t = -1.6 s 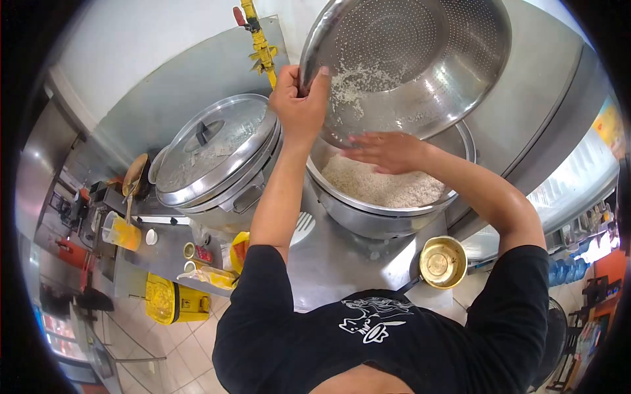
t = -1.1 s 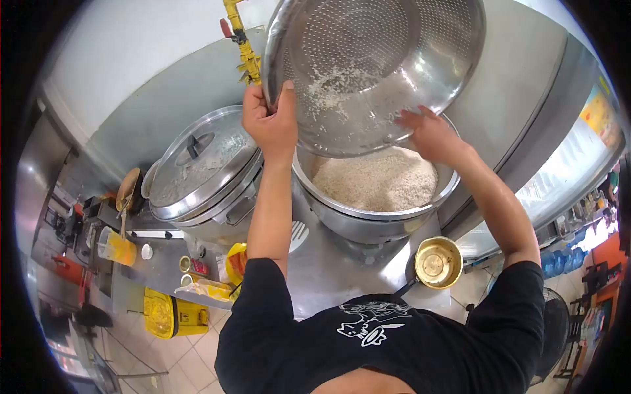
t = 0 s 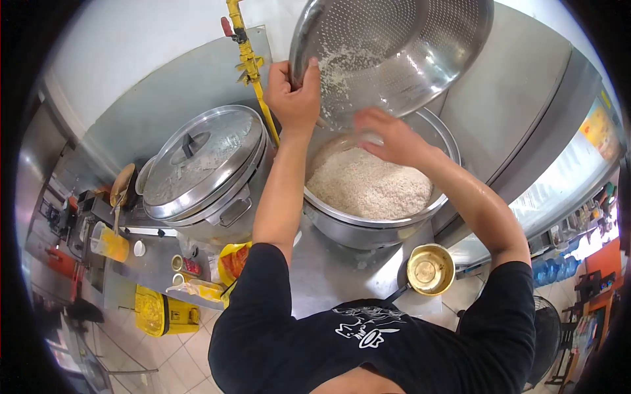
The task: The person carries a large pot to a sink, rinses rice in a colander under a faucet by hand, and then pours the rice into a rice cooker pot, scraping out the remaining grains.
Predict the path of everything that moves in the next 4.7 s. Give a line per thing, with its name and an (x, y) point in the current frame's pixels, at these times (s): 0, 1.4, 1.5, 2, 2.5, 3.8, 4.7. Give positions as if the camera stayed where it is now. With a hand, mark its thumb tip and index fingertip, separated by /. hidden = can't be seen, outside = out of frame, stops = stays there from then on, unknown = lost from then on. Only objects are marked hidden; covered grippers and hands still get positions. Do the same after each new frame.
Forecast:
large perforated steel colander: (390, 41) (378, 63) (383, 71) (394, 59) (386, 67) (393, 78) (379, 57)
left hand: (312, 59)/(300, 69) (286, 88)/(274, 101) (290, 95)/(279, 107) (323, 92)/(311, 100) (299, 95)/(288, 104) (303, 105)/(289, 113) (291, 103)/(273, 116)
right hand: (364, 145)/(354, 123) (400, 121)/(396, 98) (403, 70)/(416, 57) (353, 75)/(363, 68) (329, 87)/(328, 54) (349, 119)/(331, 91) (396, 88)/(400, 71)

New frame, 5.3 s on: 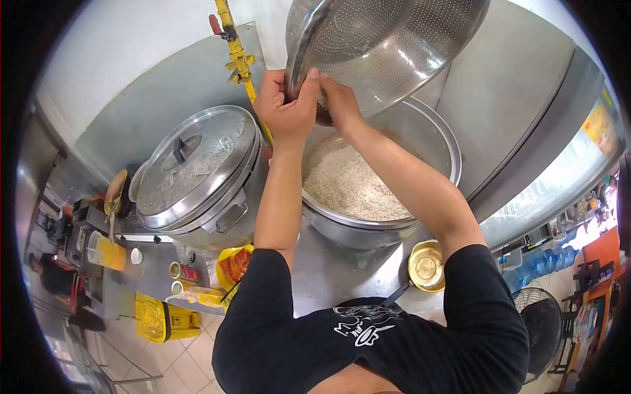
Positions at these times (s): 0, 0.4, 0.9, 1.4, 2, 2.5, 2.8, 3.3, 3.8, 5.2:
large perforated steel colander: (385, 37) (374, 50) (364, 62) (386, 70) (391, 66) (395, 62) (382, 70) (402, 68) (398, 57) (380, 57)
left hand: (313, 67)/(298, 76) (308, 57)/(299, 68) (293, 67)/(283, 77) (304, 93)/(294, 99) (312, 93)/(300, 99) (304, 97)/(289, 106) (294, 107)/(278, 118) (317, 105)/(300, 115) (313, 110)/(295, 120) (289, 71)/(278, 79)
right hand: (327, 73)/(309, 78) (335, 121)/(333, 115) (372, 135)/(365, 130) (318, 113)/(310, 98) (330, 99)/(321, 91) (338, 115)/(335, 98) (393, 105)/(407, 81) (358, 89)/(375, 63) (357, 113)/(355, 96) (386, 176)/(384, 162)

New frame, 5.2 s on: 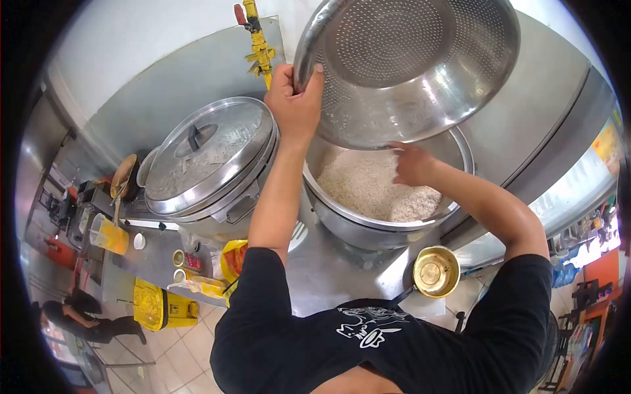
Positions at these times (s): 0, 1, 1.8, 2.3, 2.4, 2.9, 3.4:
large perforated steel colander: (406, 59) (412, 70) (398, 51) (433, 45) (428, 50) (425, 62) (400, 98)
left hand: (318, 64)/(307, 71) (321, 86)/(306, 95) (310, 76)/(297, 91) (345, 76)/(333, 87) (340, 77)/(328, 88) (304, 85)/(288, 99) (285, 128)/(272, 133)
right hand: (399, 176)/(398, 163) (368, 122)/(375, 117) (458, 83)/(459, 83) (409, 84)/(378, 98) (403, 140)/(394, 126) (519, 73)/(527, 70) (512, 145)/(521, 120)

